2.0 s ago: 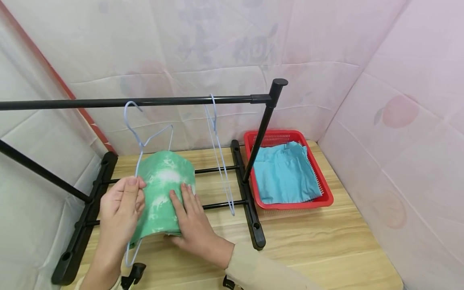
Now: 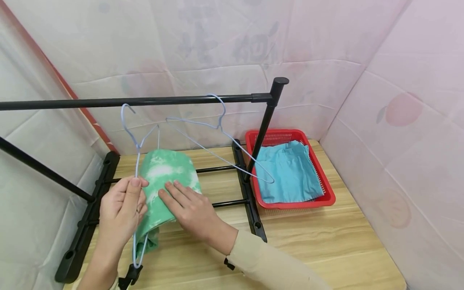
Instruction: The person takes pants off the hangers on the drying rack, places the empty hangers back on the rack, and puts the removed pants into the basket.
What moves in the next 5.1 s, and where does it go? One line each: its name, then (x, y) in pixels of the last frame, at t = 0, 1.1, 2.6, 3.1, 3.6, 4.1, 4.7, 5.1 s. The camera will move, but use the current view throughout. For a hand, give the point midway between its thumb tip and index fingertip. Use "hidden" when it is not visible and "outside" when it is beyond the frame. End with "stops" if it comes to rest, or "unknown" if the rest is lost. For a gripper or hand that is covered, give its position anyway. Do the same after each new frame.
green and white tie-dye pants: (165, 187) (163, 179) (162, 176) (161, 175) (165, 175) (170, 174) (188, 182) (203, 186)
light blue wire hanger: (138, 157) (135, 157) (137, 160) (131, 161) (128, 161) (122, 160) stops
left hand: (146, 186) (145, 184) (143, 187) (137, 185) (133, 183) (129, 180) (127, 181) (131, 181)
right hand: (170, 198) (174, 183) (189, 174) (192, 172) (196, 167) (204, 168) (214, 175) (228, 180)

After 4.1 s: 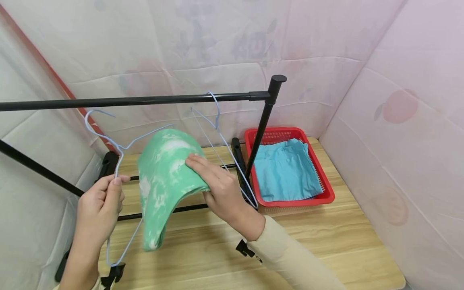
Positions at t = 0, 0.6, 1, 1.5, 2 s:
green and white tie-dye pants: (168, 173) (186, 181) (201, 185) (218, 188) hidden
right hand: (202, 167) (212, 174) (226, 179) (245, 186) unknown

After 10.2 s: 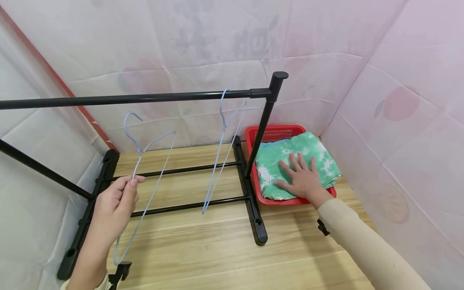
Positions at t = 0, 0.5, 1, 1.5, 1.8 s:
right hand: (286, 174) (292, 173) (291, 174) (289, 164) (290, 160)

